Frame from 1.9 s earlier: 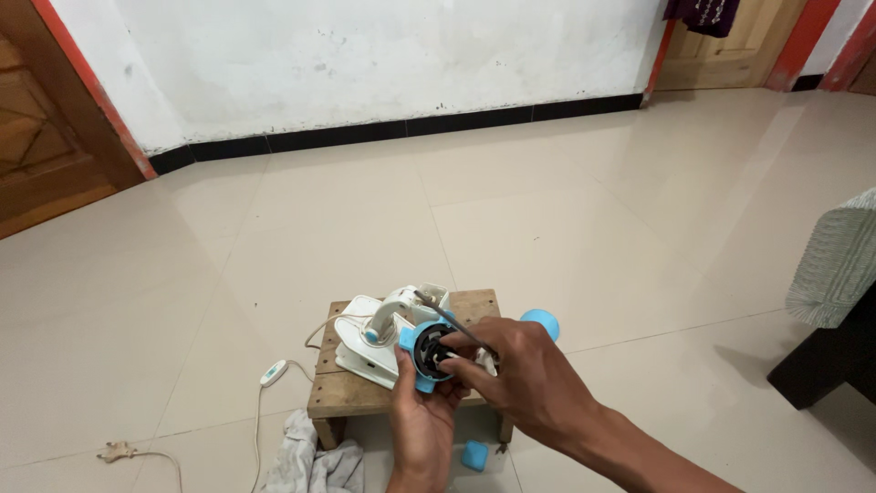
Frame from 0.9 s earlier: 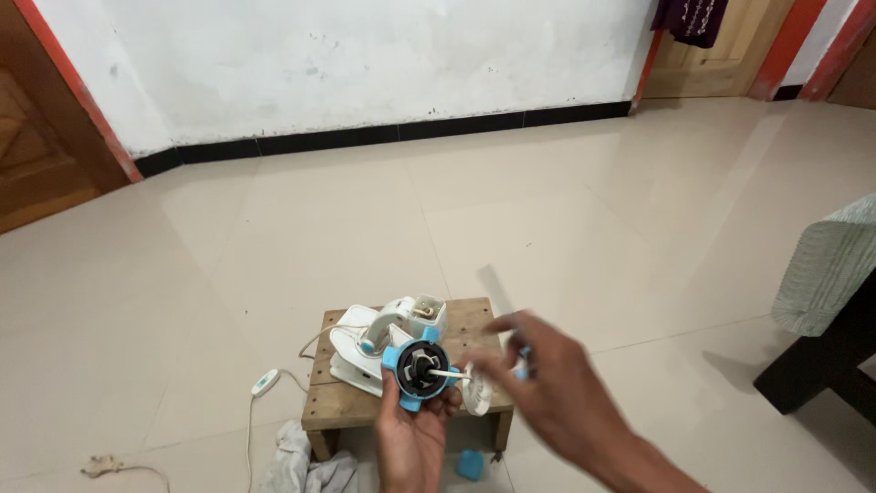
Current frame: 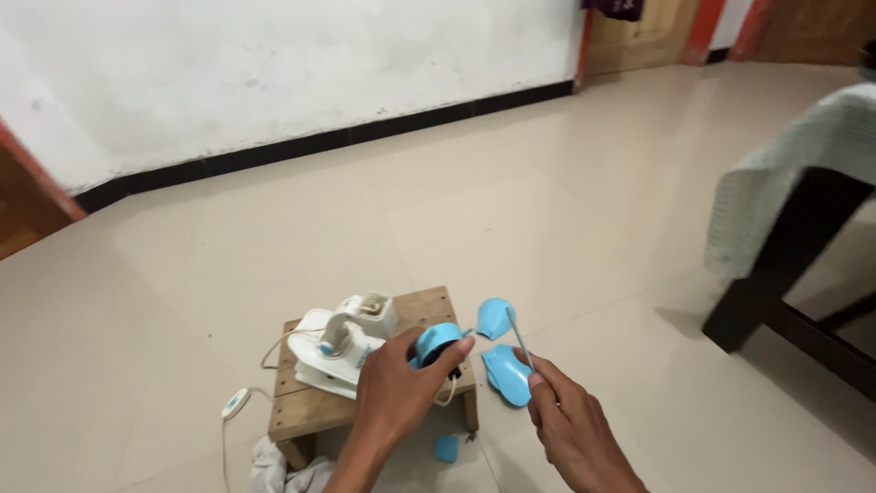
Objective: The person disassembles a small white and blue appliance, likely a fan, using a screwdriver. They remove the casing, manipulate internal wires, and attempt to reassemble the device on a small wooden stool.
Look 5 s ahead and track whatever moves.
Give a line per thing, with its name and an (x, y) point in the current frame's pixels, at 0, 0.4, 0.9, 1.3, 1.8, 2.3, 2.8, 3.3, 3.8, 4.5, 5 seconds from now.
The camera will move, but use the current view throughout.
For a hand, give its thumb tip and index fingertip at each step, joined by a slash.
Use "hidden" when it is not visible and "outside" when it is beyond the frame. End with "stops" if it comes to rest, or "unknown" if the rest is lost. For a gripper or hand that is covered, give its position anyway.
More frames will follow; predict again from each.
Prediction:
blue and black fan motor hub: (441, 348) (461, 360) (457, 356) (460, 356) stops
screwdriver with flag-pattern handle: (530, 363) (541, 436) (530, 402) (518, 391) (510, 376) (523, 383) (523, 394) (532, 372) (526, 362) (535, 355) (525, 345)
left hand: (465, 345)/(441, 366) (482, 351)/(459, 378) (463, 325)/(449, 339) (457, 319)/(449, 340) (459, 320)/(450, 339) (459, 319)/(454, 335) (459, 320)/(452, 327) (459, 322)/(454, 336) (462, 320)/(456, 337) stops
right hand: (532, 373)/(519, 359) (540, 448)/(538, 419) (532, 406)/(521, 396) (522, 390)/(513, 386) (514, 377)/(522, 385) (518, 381)/(515, 386) (529, 398)/(511, 393) (536, 372)/(528, 374) (514, 362)/(520, 370) (535, 356)/(523, 364) (521, 341)/(519, 347)

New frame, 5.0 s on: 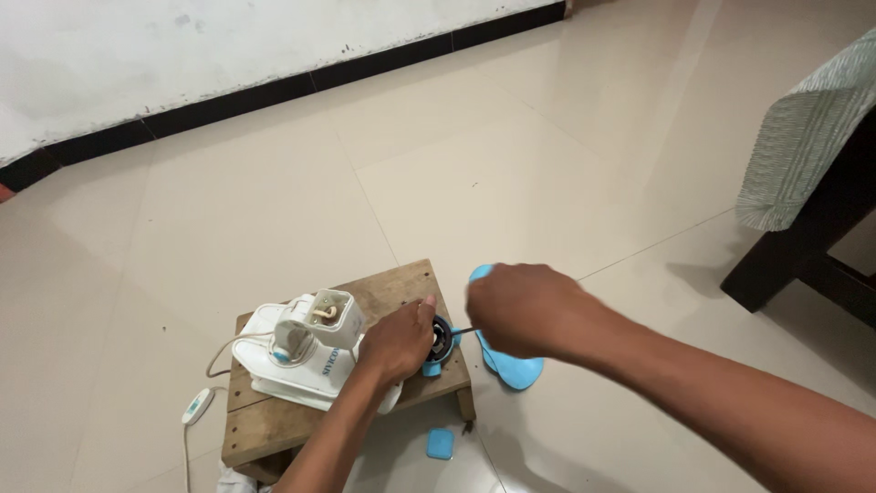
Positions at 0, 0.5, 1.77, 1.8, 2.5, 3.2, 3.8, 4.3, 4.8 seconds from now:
blue and black fan motor hub: (437, 340) (439, 341) (440, 344) (441, 343) (438, 333) (431, 270) (412, 284) (437, 278) (458, 297)
screwdriver with flag-pattern handle: (500, 323) (513, 322) (485, 330) (485, 330) (489, 326) (501, 277) (481, 290) (481, 297) (491, 295)
left hand: (428, 298)/(426, 321) (431, 299)/(430, 321) (438, 305)/(424, 327) (438, 305)/(424, 323) (421, 319)/(418, 319) (405, 269)/(433, 260) (386, 291)/(410, 273) (421, 292)/(415, 283) (461, 329)/(449, 304)
right hand: (495, 320)/(494, 326) (509, 322)/(499, 333) (462, 335)/(464, 335) (462, 335)/(463, 338) (464, 328)/(462, 337) (440, 317)/(455, 234) (416, 338)/(435, 247) (491, 269)/(451, 276) (511, 258)/(446, 293)

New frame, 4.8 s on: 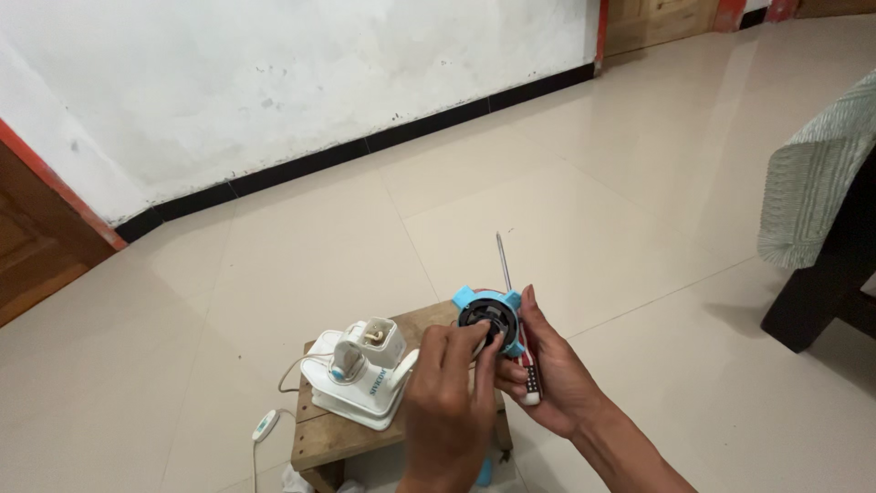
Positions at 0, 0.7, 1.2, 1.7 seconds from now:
right hand: (534, 291)/(481, 321) (537, 288)/(499, 332) (539, 302)/(481, 310) (538, 303)/(481, 312)

